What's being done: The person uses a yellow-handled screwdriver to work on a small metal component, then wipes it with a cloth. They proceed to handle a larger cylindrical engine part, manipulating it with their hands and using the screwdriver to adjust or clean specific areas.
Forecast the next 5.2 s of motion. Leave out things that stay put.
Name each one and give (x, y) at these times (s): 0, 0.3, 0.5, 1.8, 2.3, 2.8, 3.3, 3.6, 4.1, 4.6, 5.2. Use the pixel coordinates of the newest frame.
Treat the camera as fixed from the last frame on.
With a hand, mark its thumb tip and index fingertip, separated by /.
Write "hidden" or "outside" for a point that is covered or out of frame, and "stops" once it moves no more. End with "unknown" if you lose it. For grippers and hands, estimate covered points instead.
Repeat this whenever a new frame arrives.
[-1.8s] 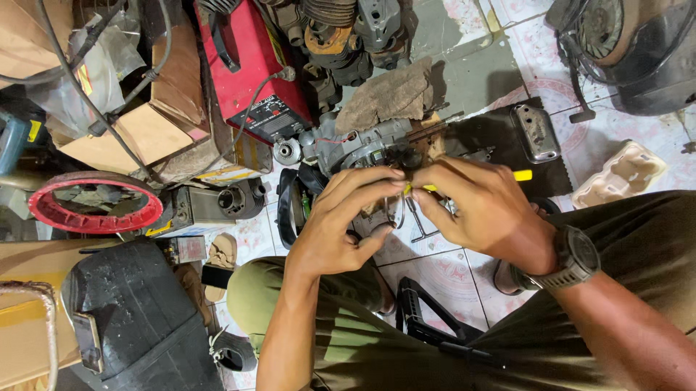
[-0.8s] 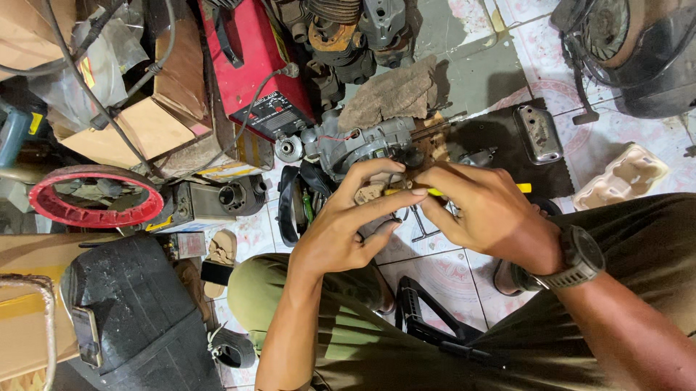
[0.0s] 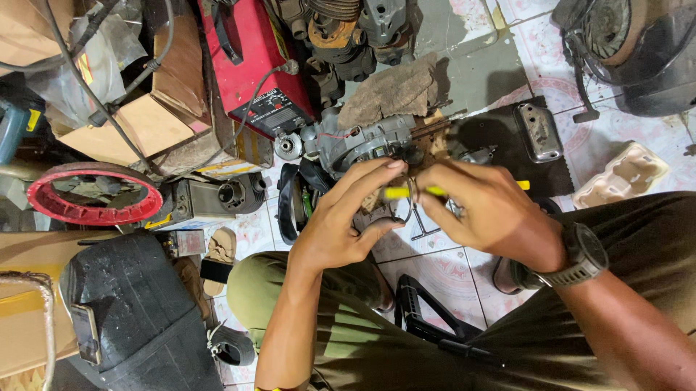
yellow-handled screwdriver: (454, 190) (451, 195) (450, 199) (452, 201) (456, 198) (451, 197) (449, 204) (448, 205) (452, 195) (449, 203) (446, 201)
left hand: (400, 220)/(400, 166) (397, 220)/(391, 159) (398, 220)/(392, 158) (394, 222)/(406, 178) (395, 218)/(413, 189) (394, 226)/(385, 158) (392, 222)/(374, 154) (394, 225)/(372, 154) (391, 221)/(368, 149) (390, 219)/(362, 146) (393, 225)/(359, 145)
right hand: (422, 197)/(418, 197) (419, 207)/(419, 203) (415, 211)/(420, 208) (423, 211)/(426, 208) (423, 205)/(427, 204) (419, 205)/(424, 201) (419, 215)/(423, 214) (420, 217)/(426, 216) (420, 203)/(428, 208) (421, 212)/(432, 216) (417, 214)/(425, 213)

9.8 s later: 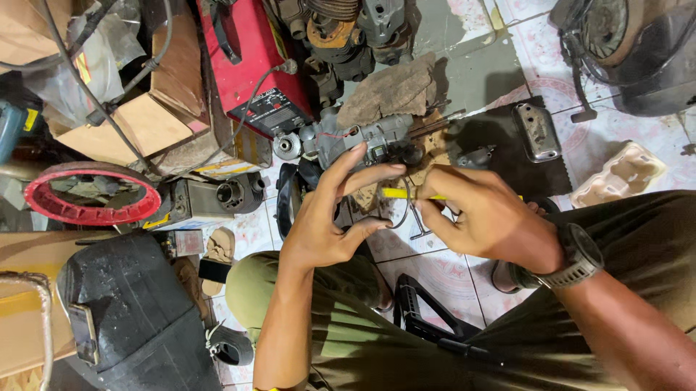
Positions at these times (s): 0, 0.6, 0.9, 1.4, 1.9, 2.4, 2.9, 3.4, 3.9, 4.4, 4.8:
left hand: (390, 220)/(363, 144) (390, 224)/(359, 144) (390, 221)/(361, 142) (391, 223)/(362, 142) (391, 222)/(361, 141) (391, 222)/(360, 139) (393, 224)/(353, 135) (396, 226)/(350, 135) stops
right hand: (418, 203)/(425, 205) (419, 216)/(428, 218) (417, 213)/(427, 215) (418, 221)/(430, 219) (419, 214)/(428, 210) (418, 210)/(427, 212) (418, 220)/(428, 222) (418, 215)/(427, 219) (421, 202)/(430, 209) (418, 209)/(431, 217) (419, 200)/(430, 207)

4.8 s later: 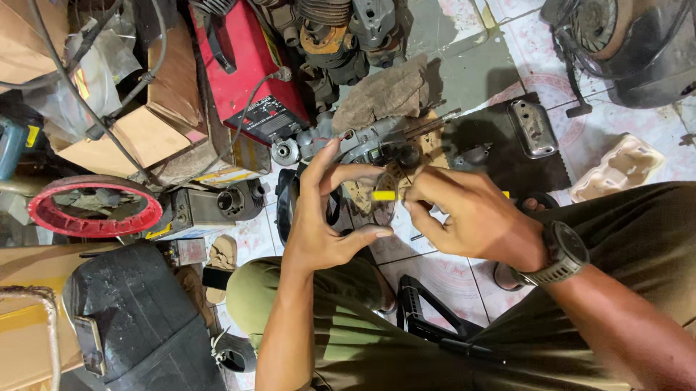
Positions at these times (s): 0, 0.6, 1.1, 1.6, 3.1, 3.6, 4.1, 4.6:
thin metal ring: (384, 200) (384, 201) (384, 199) (387, 195) (389, 187) (391, 188) (386, 193) (382, 195)
left hand: (391, 229)/(334, 141) (390, 233)/(328, 141) (397, 234)/(322, 133) (403, 225)/(331, 132) (406, 216)/(327, 135) (410, 215)/(338, 135) (416, 222)/(344, 134) (409, 223)/(342, 132)
right hand: (410, 202)/(420, 209) (408, 214)/(419, 222) (408, 204)/(423, 213) (409, 197)/(425, 209) (417, 194)/(427, 204) (418, 194)/(428, 203) (420, 190)/(431, 204) (413, 201)/(427, 210)

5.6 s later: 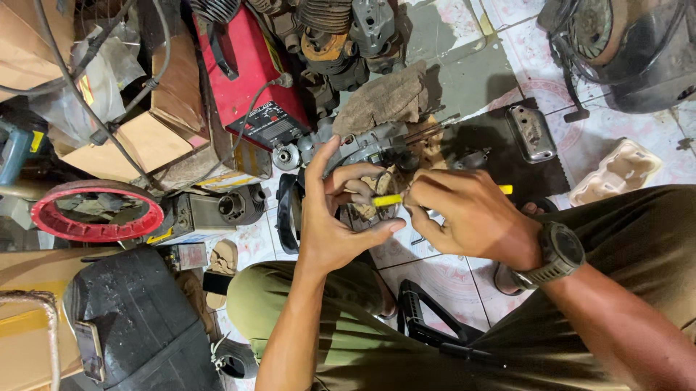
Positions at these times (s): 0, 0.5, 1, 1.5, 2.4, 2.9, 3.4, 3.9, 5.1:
left hand: (402, 226)/(335, 139) (403, 225)/(333, 138) (403, 227)/(334, 141) (403, 225)/(355, 146) (399, 220)/(377, 166) (401, 222)/(380, 169) (400, 223)/(378, 171) (397, 217)/(374, 168) (401, 218)/(350, 150)

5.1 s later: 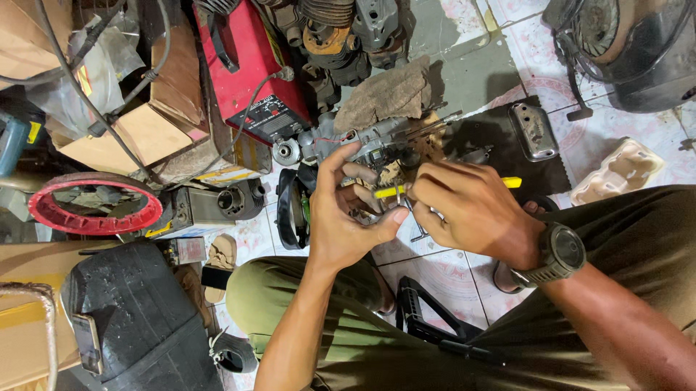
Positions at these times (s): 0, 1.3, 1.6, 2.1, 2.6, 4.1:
left hand: (404, 215)/(354, 145) (399, 207)/(342, 147) (399, 203)/(353, 150) (392, 192)/(385, 170) (403, 198)/(390, 175) (401, 198)/(377, 181)
right hand: (413, 192)/(432, 209) (412, 183)/(419, 193) (413, 183)/(420, 196) (413, 175)/(418, 184) (421, 175)/(391, 164) (419, 177)/(434, 200)

